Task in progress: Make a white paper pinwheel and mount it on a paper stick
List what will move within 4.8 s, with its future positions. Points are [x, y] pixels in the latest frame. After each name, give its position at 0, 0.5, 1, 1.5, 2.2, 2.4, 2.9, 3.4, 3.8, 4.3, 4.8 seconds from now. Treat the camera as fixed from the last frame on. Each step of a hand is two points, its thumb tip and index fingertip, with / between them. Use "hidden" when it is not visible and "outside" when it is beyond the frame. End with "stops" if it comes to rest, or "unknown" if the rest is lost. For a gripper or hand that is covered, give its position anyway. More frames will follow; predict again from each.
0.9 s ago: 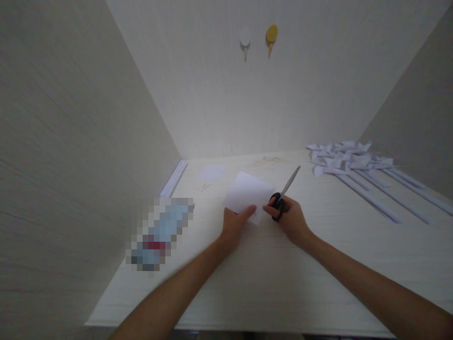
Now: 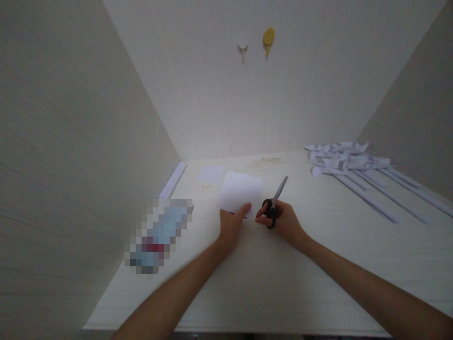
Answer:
white paper square: [241, 194] [241, 193] [244, 193] [244, 193] [247, 194] [243, 194] [218, 189] [215, 188] [216, 189] [214, 188] [242, 197]
black-handled scissors: [274, 201] [273, 202] [274, 201] [275, 201] [276, 200] [274, 199] [256, 218] [256, 221] [256, 221] [255, 220] [274, 199]
left hand: [250, 203]/[246, 202] [250, 204]/[246, 203] [252, 204]/[248, 201] [253, 204]/[249, 200] [257, 207]/[253, 209] [253, 204]/[250, 207] [233, 194]/[235, 196] [231, 193]/[234, 197] [232, 194]/[234, 197] [230, 193]/[232, 196] [252, 206]/[251, 208]
right hand: [256, 221]/[263, 214] [255, 221]/[262, 216] [256, 217]/[263, 215] [256, 216]/[263, 213] [256, 215]/[265, 212] [256, 214]/[264, 213] [251, 223]/[266, 237] [251, 227]/[270, 242] [251, 226]/[270, 242] [250, 228]/[267, 238] [257, 213]/[264, 213]

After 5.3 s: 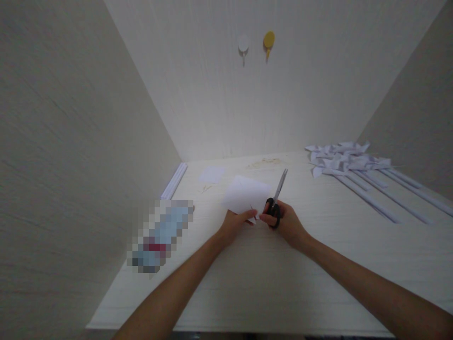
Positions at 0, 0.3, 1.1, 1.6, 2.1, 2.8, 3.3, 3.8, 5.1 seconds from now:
black-handled scissors: [275, 200] [274, 200] [275, 197] [296, 190] [285, 196] [277, 200] [271, 203] [274, 202] [274, 200]
left hand: [257, 210]/[256, 206] [257, 210]/[257, 210] [228, 192]/[239, 191] [253, 208]/[250, 195] [250, 202]/[244, 191] [251, 203]/[248, 196] [253, 203]/[249, 202] [255, 204]/[250, 196] [255, 207]/[253, 210]
right hand: [258, 215]/[266, 215] [258, 216]/[265, 216] [262, 215]/[268, 211] [274, 199]/[281, 199] [264, 206]/[270, 206] [259, 214]/[265, 211] [254, 221]/[262, 217] [256, 218]/[263, 215] [257, 214]/[265, 214]

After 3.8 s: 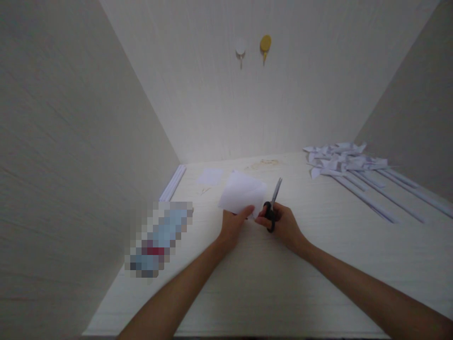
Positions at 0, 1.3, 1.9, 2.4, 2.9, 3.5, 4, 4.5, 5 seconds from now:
white paper square: [243, 194] [246, 196] [217, 195] [216, 196] [216, 197] [244, 197] [246, 198] [245, 197] [243, 199]
black-handled scissors: [273, 203] [273, 202] [255, 222] [255, 223] [255, 222] [279, 196] stops
left hand: [253, 206]/[249, 198] [254, 209]/[252, 211] [231, 195]/[235, 200] [231, 195]/[233, 200] [231, 196]/[233, 200] [254, 209]/[254, 214] [258, 213]/[255, 219] [256, 211]/[254, 211] [238, 197]/[241, 195]
right hand: [255, 220]/[262, 217] [255, 216]/[264, 215] [250, 229]/[269, 243] [250, 230]/[269, 243] [250, 230]/[270, 242] [260, 211]/[267, 211] [259, 214]/[268, 213] [257, 219]/[265, 215] [260, 214]/[266, 210]

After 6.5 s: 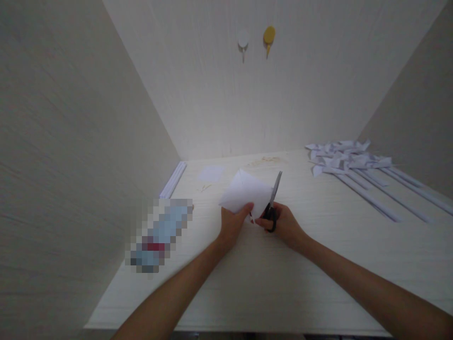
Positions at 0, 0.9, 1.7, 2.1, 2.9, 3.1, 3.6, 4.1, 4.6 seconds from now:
white paper square: [246, 195] [244, 195] [241, 193] [241, 195] [243, 196] [242, 197] [242, 194] [243, 197] [249, 206]
black-handled scissors: [272, 202] [270, 202] [279, 193] [277, 178] [264, 176] stops
left hand: [251, 202]/[243, 192] [250, 202]/[245, 195] [246, 200]/[240, 194] [245, 203]/[239, 199] [246, 205]/[240, 197] [245, 205]/[239, 197] [243, 203]/[236, 192] [248, 203]/[243, 196] [241, 198]/[243, 199]
right hand: [255, 222]/[258, 215] [255, 221]/[260, 215] [267, 201]/[266, 204] [278, 188]/[280, 189] [267, 179]/[268, 175] [269, 178]/[269, 177] [252, 186]/[251, 184] [257, 214]/[251, 208] [256, 212]/[261, 213]

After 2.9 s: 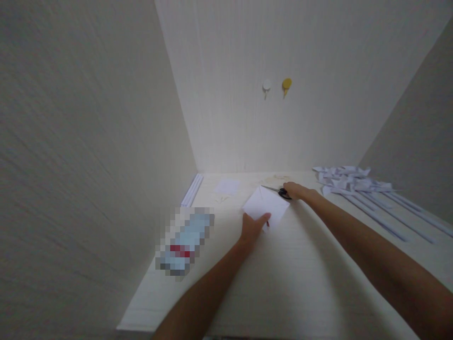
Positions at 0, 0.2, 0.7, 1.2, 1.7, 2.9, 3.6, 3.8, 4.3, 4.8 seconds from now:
white paper square: [266, 206] [265, 207] [264, 205] [267, 206] [273, 215] [275, 221] [275, 218] [277, 221] [278, 224] [266, 210]
left hand: [270, 214]/[263, 207] [269, 214]/[262, 207] [269, 212]/[260, 202] [273, 212]/[267, 206] [266, 207]/[267, 209] [276, 220]/[273, 216] [277, 217]/[271, 211] [275, 214]/[272, 210] [279, 224]/[273, 216] [265, 209]/[260, 205]
right hand: [282, 194]/[282, 191] [284, 193]/[283, 193] [271, 198]/[270, 196] [280, 224]/[274, 218] [280, 221]/[284, 223] [281, 218]/[285, 221] [282, 216]/[289, 204] [282, 220]/[284, 204] [281, 222]/[282, 206] [286, 214]/[282, 204]

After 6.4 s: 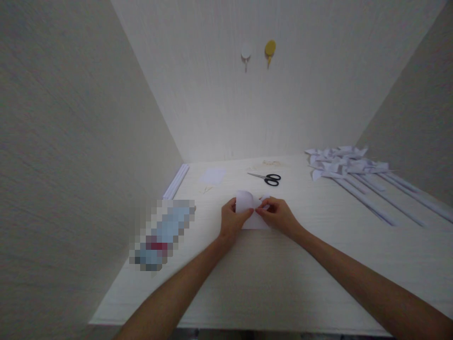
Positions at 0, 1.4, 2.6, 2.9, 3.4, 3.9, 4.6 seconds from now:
white paper square: [253, 210] [260, 223] [245, 205] [247, 206] [251, 205] [252, 206] [254, 213]
left hand: [255, 209]/[249, 202] [257, 223]/[253, 208] [243, 201]/[236, 196] [246, 203]/[238, 197] [250, 205]/[242, 199] [253, 207]/[245, 201] [256, 212]/[249, 203]
right hand: [256, 210]/[259, 211] [260, 222]/[259, 196] [262, 217]/[257, 212] [260, 218]/[258, 216] [256, 210]/[258, 211] [257, 207]/[263, 210] [256, 211]/[264, 214]

